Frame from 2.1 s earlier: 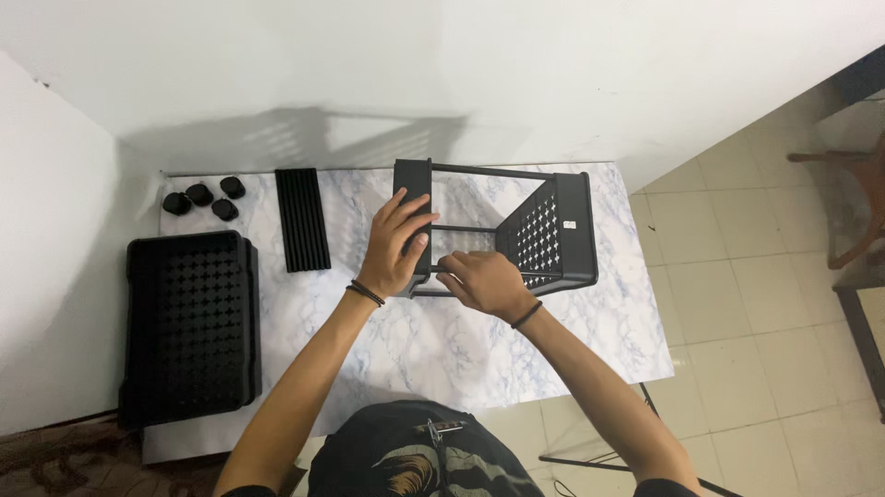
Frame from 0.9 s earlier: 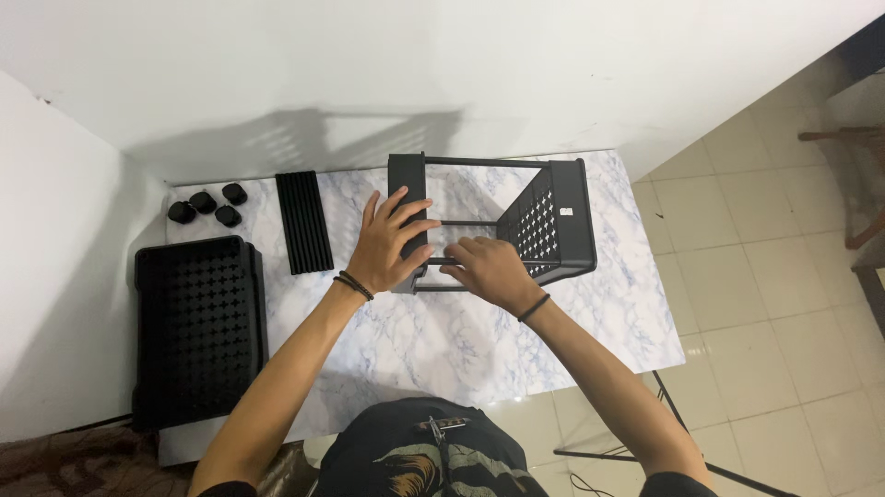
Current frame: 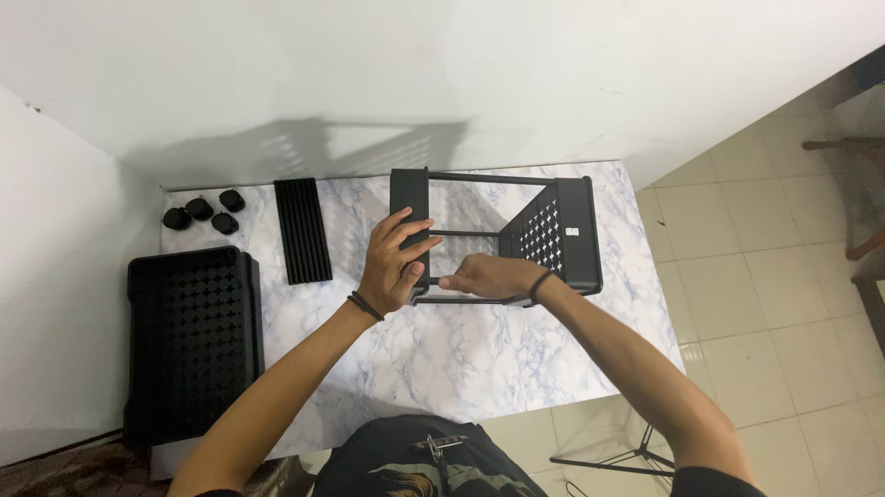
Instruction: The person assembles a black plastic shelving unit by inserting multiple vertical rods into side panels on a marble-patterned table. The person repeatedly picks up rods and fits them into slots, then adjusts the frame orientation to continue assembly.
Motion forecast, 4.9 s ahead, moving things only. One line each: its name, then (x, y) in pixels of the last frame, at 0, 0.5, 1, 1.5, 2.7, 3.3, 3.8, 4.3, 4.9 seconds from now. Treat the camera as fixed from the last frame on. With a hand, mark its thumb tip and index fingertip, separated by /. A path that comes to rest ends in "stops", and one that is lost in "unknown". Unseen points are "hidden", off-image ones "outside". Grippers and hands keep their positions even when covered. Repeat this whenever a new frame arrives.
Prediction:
left hand: (421, 264)/(439, 241) (426, 259)/(441, 242) (421, 262)/(438, 242) (419, 259)/(435, 243) (423, 259)/(436, 239) (423, 257)/(437, 231) (404, 239)/(415, 210) (410, 237)/(411, 205) (404, 257)/(389, 227)
right hand: (442, 281)/(483, 295) (440, 287)/(455, 284) (439, 289)/(457, 286) (432, 277)/(469, 289) (434, 281)/(460, 292) (444, 292)/(454, 281) (439, 280)/(460, 275) (434, 277)/(452, 278) (568, 265)/(596, 243)

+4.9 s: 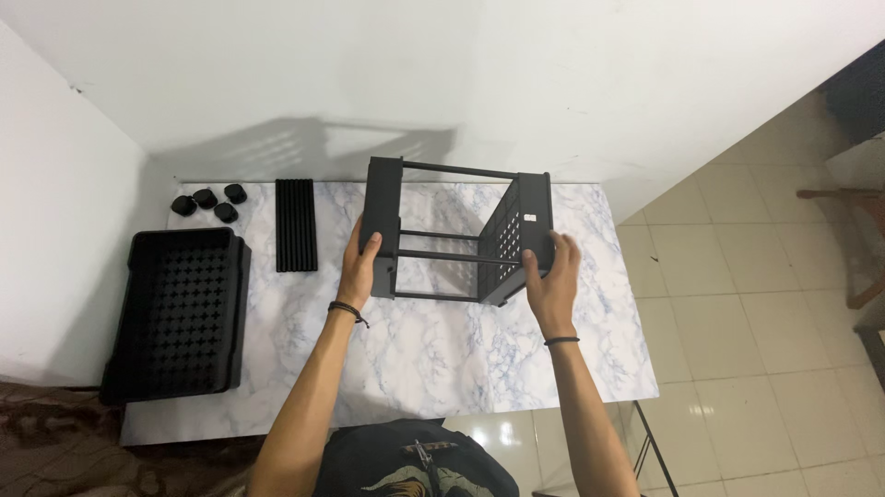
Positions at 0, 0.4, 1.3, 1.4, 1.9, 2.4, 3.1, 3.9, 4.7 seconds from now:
black plastic shelf frame with two baskets: (458, 229) (482, 232) (535, 239) (535, 238) (539, 232) (529, 232) stops
left hand: (377, 234)/(369, 211) (415, 243)/(400, 217) (483, 254)/(458, 225) (481, 257)/(456, 228) (421, 281)/(426, 265) (306, 321)/(310, 313) (272, 291)/(258, 278) (271, 272)/(256, 260) (276, 277)/(259, 278)
right hand: (528, 250)/(554, 231) (560, 249)/(575, 230) (617, 257)/(638, 237) (616, 255)/(637, 237) (570, 247)/(596, 227) (372, 305)/(369, 291) (316, 301)/(318, 282) (317, 285)/(321, 270) (345, 302)/(350, 288)

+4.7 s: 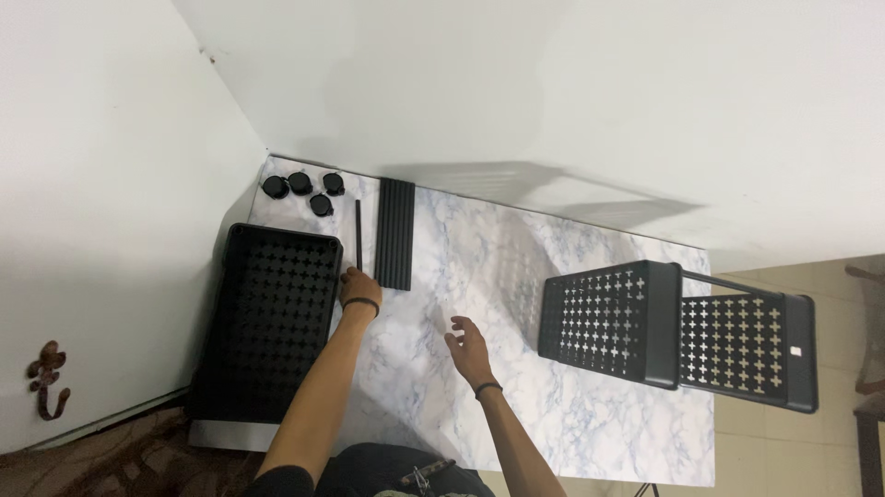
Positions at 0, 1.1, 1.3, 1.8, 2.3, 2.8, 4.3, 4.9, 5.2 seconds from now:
black rod: (359, 246) (539, 375) (548, 374) (540, 373) (540, 366) (540, 366) (532, 356) stops
left hand: (372, 280)/(353, 276) (537, 383)/(525, 381) (546, 382)/(532, 381) (561, 380)/(542, 376) (565, 377)/(548, 367) (565, 377)/(548, 370) (562, 375)/(543, 360) (572, 377)/(548, 365) (567, 380)/(543, 366)
right hand: (447, 335)/(453, 318) (579, 382)/(597, 366) (627, 403)/(669, 379) (611, 399)/(661, 344) (613, 397)/(654, 346) stops

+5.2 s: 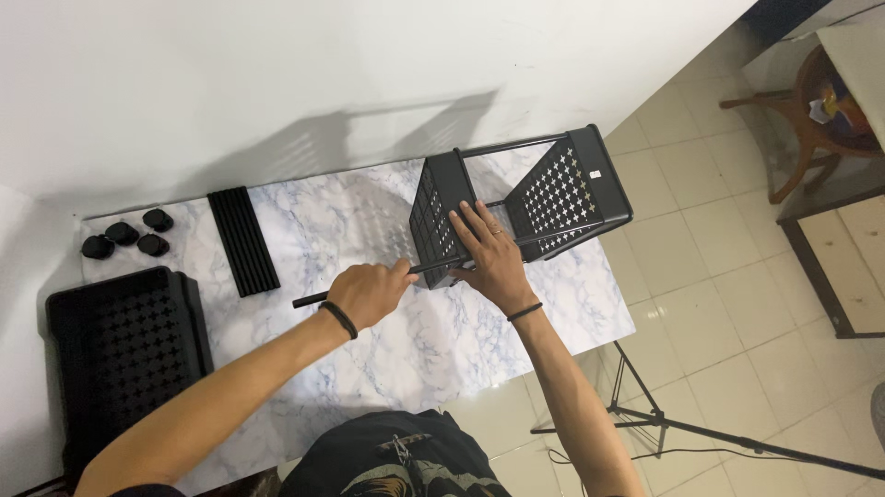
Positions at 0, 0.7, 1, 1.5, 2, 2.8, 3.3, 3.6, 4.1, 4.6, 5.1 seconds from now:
left hand: (413, 280)/(392, 280) (416, 280)/(396, 276) (421, 273)/(397, 283) (423, 273)/(398, 287) (423, 273)/(398, 281) (424, 276)/(400, 272) (422, 258)/(391, 275) (427, 275)/(401, 292) (424, 268)/(389, 280) (422, 283)/(397, 283) (425, 266)/(395, 284)

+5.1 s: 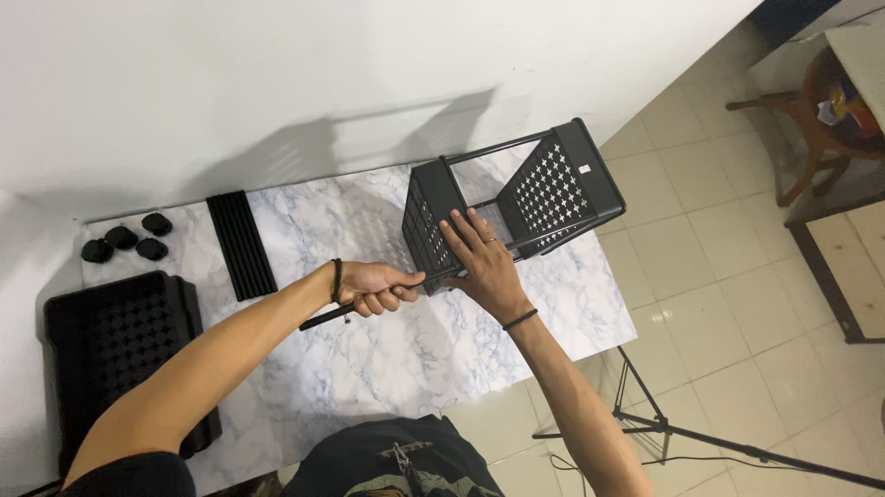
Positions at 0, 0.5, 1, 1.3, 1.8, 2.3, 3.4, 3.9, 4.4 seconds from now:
left hand: (424, 272)/(393, 290) (422, 292)/(402, 293) (423, 273)/(394, 290) (429, 283)/(397, 297) (434, 282)/(402, 300) (427, 290)/(405, 294) (432, 289)/(408, 292) (432, 271)/(403, 289) (431, 287)/(409, 289)

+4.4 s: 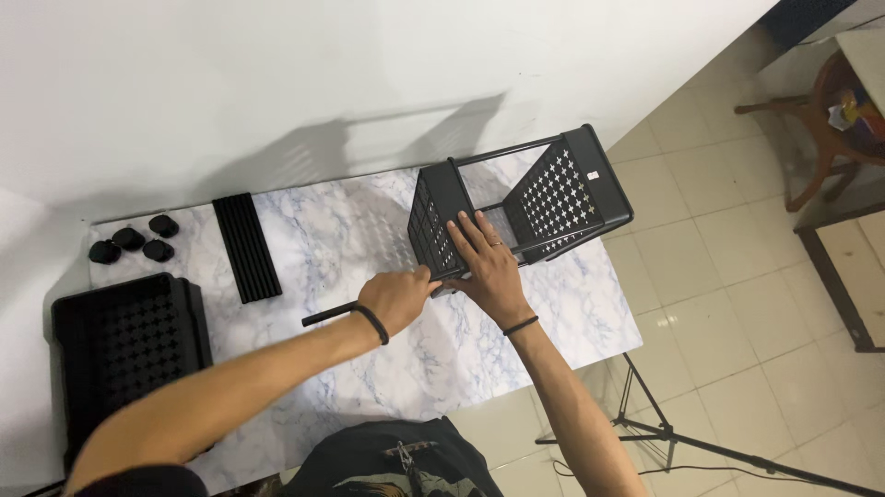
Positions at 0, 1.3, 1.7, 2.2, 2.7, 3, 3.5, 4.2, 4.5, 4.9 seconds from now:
left hand: (436, 287)/(415, 289) (433, 268)/(407, 285) (433, 287)/(410, 285) (437, 265)/(404, 281) (431, 282)/(408, 281) (431, 280)/(412, 272) (362, 308)/(341, 299) (372, 289)/(330, 301) (375, 301)/(341, 318) (412, 294)/(402, 278)

